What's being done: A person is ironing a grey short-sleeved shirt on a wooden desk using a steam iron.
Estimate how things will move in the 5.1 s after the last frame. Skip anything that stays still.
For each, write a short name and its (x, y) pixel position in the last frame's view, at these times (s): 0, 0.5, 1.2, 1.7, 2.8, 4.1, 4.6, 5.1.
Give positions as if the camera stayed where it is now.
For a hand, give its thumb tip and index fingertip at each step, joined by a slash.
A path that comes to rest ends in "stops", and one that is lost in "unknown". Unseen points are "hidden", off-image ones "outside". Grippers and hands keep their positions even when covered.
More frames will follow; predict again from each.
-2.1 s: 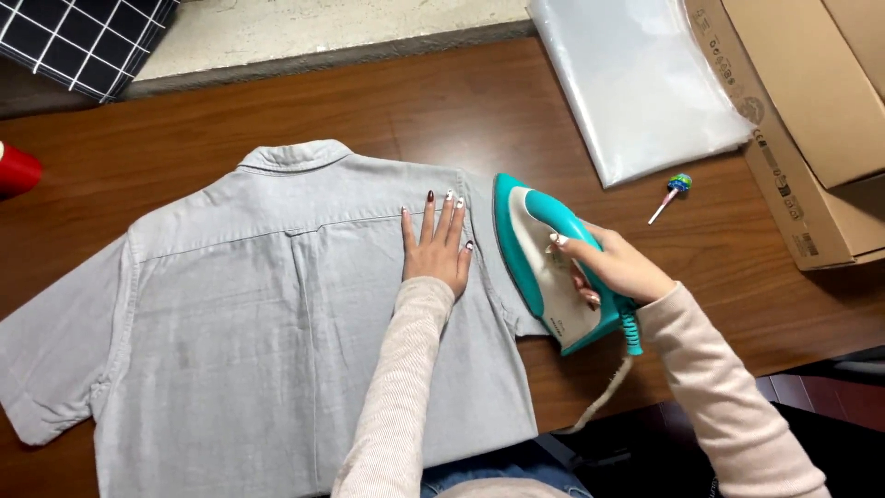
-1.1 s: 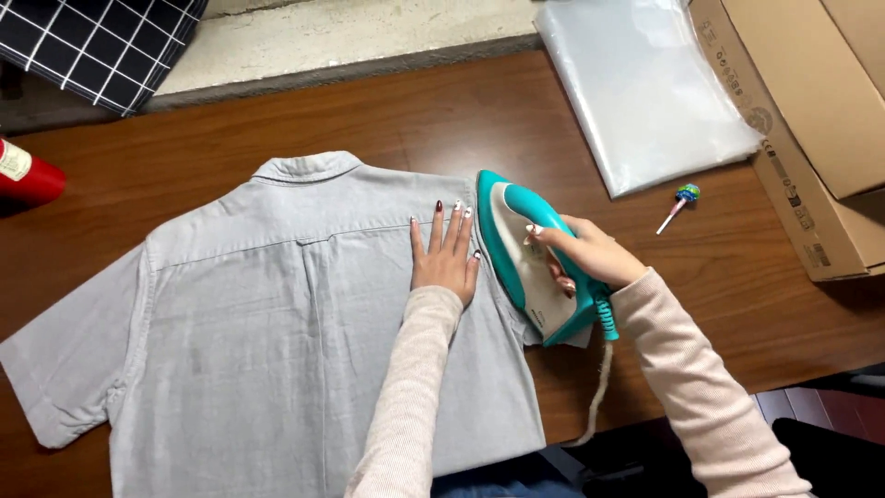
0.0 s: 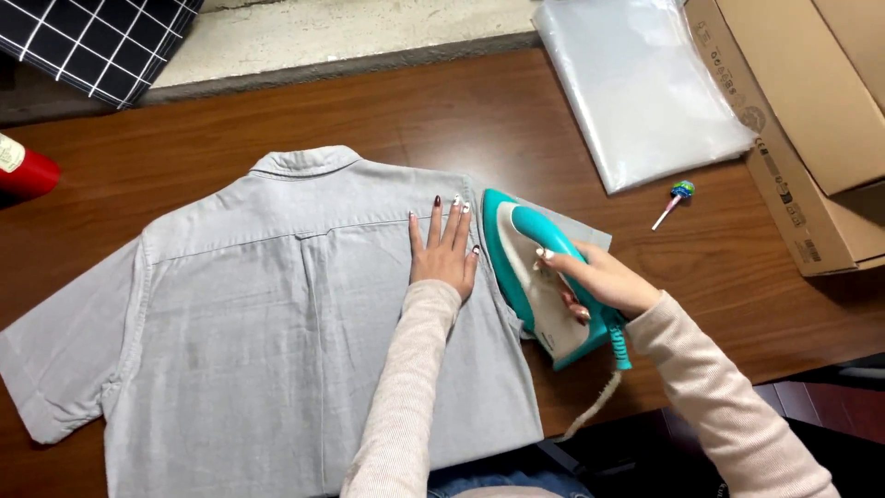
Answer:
teal and white steam iron: (546, 279) (642, 298) (374, 400) (403, 358) (402, 351) (355, 440) (426, 444) (368, 481)
left hand: (475, 251)/(470, 209) (475, 252)/(468, 211) (318, 260)/(297, 217) (390, 292)/(384, 254) (389, 303)/(377, 261) (337, 380)/(324, 328) (374, 397)/(361, 346) (336, 415)/(327, 358)
right hand: (539, 257)/(547, 275) (650, 265)/(638, 282) (366, 387)/(371, 390) (401, 324)/(403, 344) (407, 309)/(409, 324) (349, 408)/(352, 394) (432, 411)/(436, 424) (370, 452)/(370, 443)

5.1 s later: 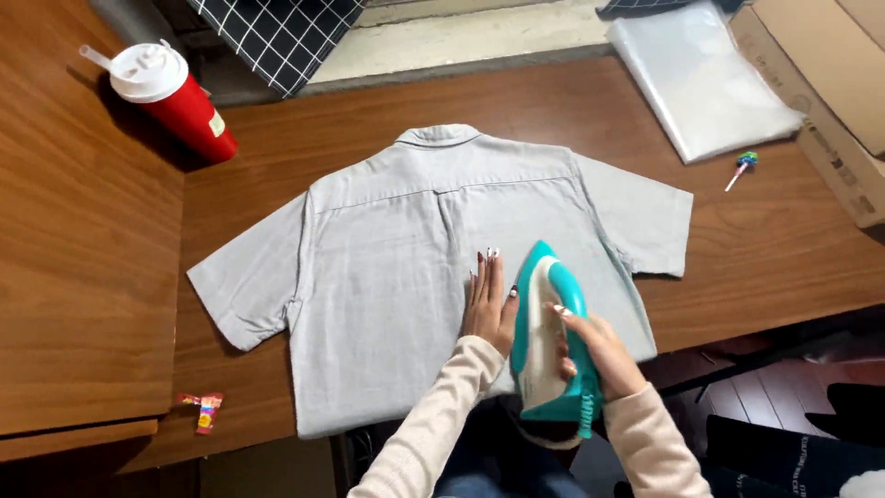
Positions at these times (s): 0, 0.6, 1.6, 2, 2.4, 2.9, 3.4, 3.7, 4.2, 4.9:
teal and white steam iron: (553, 338) (633, 356) (607, 304) (631, 346) (565, 258) (539, 267) (560, 277) (549, 323) (621, 338) (447, 330)
left hand: (516, 294)/(499, 256) (556, 335)/(547, 295) (559, 330)/(539, 293) (556, 328)/(532, 293) (529, 326)/(510, 289) (520, 325)/(500, 289) (508, 323)/(481, 289) (527, 350)/(503, 309) (546, 347)/(519, 312) (366, 388)/(349, 365)
right hand: (559, 309)/(548, 313) (643, 338)/(637, 349) (607, 271)/(603, 283) (635, 328)/(632, 339) (572, 214)/(568, 222) (522, 238)/(529, 252) (559, 232)/(555, 239) (534, 290)/(542, 304) (630, 296)/(613, 297) (435, 291)/(428, 290)

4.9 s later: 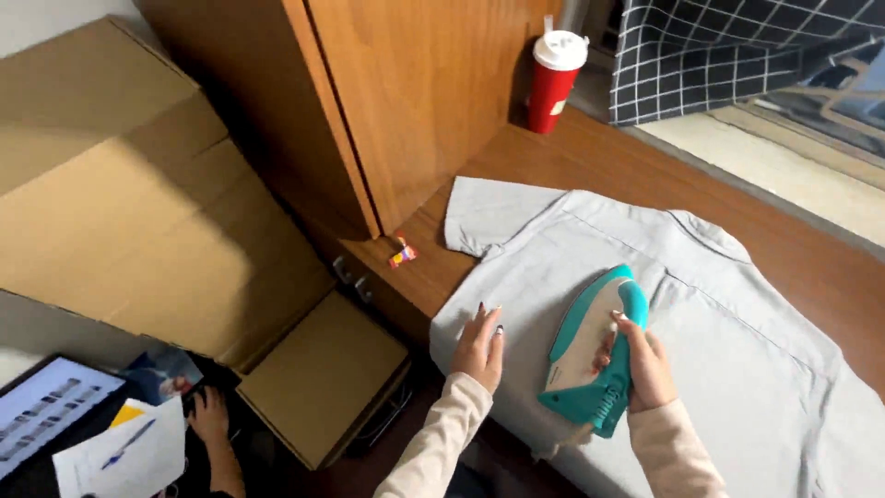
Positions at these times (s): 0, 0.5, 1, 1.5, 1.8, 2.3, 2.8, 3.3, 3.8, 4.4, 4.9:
teal and white steam iron: (597, 353) (582, 320) (612, 327) (606, 327) (588, 368) (693, 387) (705, 388) (758, 426) (719, 391) (801, 445) (746, 396)
left hand: (498, 333)/(500, 309) (518, 354)/(514, 324) (518, 356)/(511, 337) (532, 356)/(524, 338) (523, 344)/(514, 331) (637, 341)/(641, 317) (663, 364)/(670, 329) (663, 376)/(668, 340) (670, 366)/(673, 327) (669, 362)/(666, 318) (664, 359)/(664, 315)
right hand: (620, 316)/(609, 314) (592, 273)/(593, 281) (614, 276)/(611, 276) (608, 278)/(614, 277) (582, 321)/(577, 318) (722, 348)/(694, 347) (729, 353)/(702, 351) (802, 399)/(776, 394) (738, 358)/(710, 361) (842, 420)/(810, 413) (765, 371)/(735, 373)

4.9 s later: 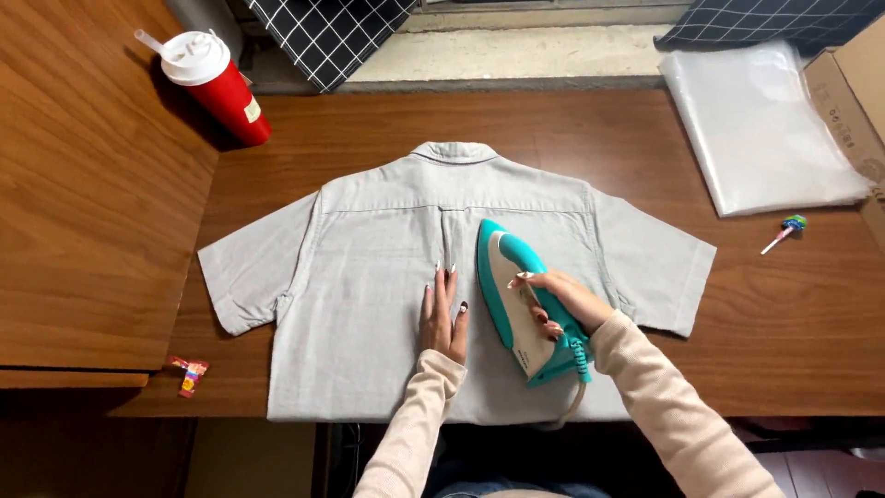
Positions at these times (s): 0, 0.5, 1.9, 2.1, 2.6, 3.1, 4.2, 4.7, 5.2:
teal and white steam iron: (526, 304) (506, 394) (504, 297) (516, 345) (543, 318) (567, 369) (565, 326) (575, 385) (493, 307)
left hand: (464, 310)/(444, 270) (453, 312)/(438, 272) (477, 331)/(469, 285) (494, 335)/(486, 289) (512, 339)/(491, 296) (525, 315)/(511, 274) (523, 311)/(520, 277) (502, 303)/(498, 267) (445, 296)/(436, 258)
right hand: (523, 277)/(512, 287) (504, 387)/(492, 392) (502, 264)/(496, 271) (515, 322)/(507, 328) (542, 287)/(539, 294) (570, 350)/(562, 343) (576, 296)/(565, 300) (593, 367)/(576, 363) (494, 276)/(488, 285)

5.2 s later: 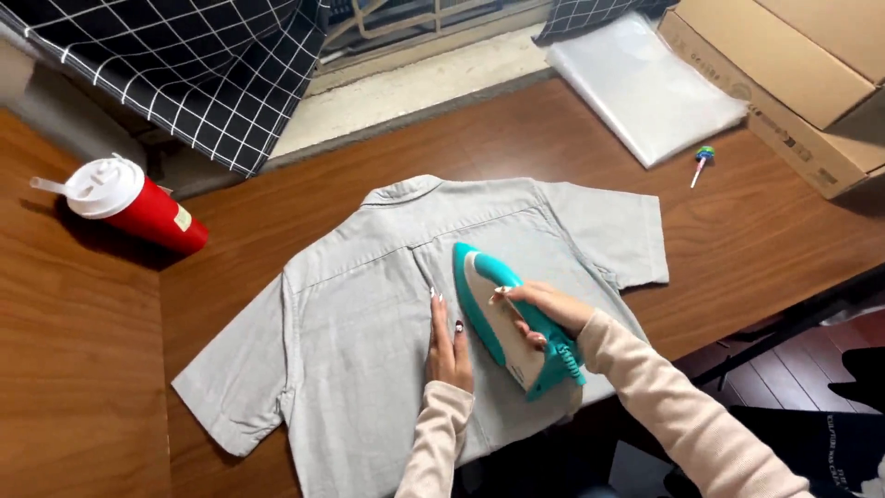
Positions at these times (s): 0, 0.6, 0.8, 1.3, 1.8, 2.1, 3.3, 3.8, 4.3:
teal and white steam iron: (510, 320) (534, 310) (522, 352) (610, 378) (573, 408) (591, 347) (519, 222) stops
left hand: (459, 327)/(436, 295) (473, 337)/(453, 301) (479, 338)/(463, 301) (501, 345)/(479, 306) (493, 340)/(476, 303) (492, 339)/(473, 302) (500, 281)/(481, 251) (450, 285)/(432, 256) (444, 283)/(430, 255)
right hand: (501, 291)/(496, 301) (528, 276)/(520, 283) (514, 326)/(507, 334) (619, 348)/(605, 351) (570, 392)/(548, 394) (593, 319)/(579, 323) (516, 176)/(508, 193) (505, 170)/(498, 184) (511, 177)/(502, 191)

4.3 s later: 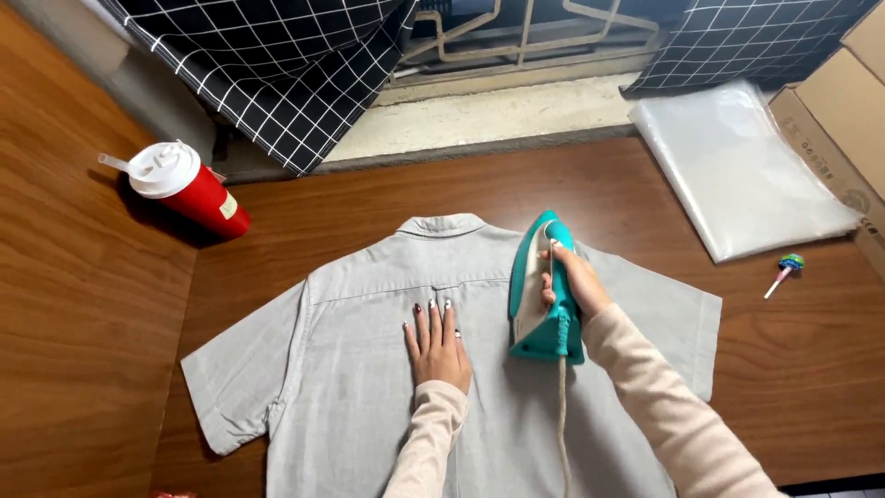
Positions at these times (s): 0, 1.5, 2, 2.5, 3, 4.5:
teal and white steam iron: (545, 290) (539, 269) (542, 274) (548, 310) (543, 291) (539, 294)
right hand: (554, 247)/(541, 256) (546, 220)/(535, 230) (547, 227)/(535, 235) (553, 270)/(540, 279) (554, 245)/(542, 254) (537, 256)/(524, 269)

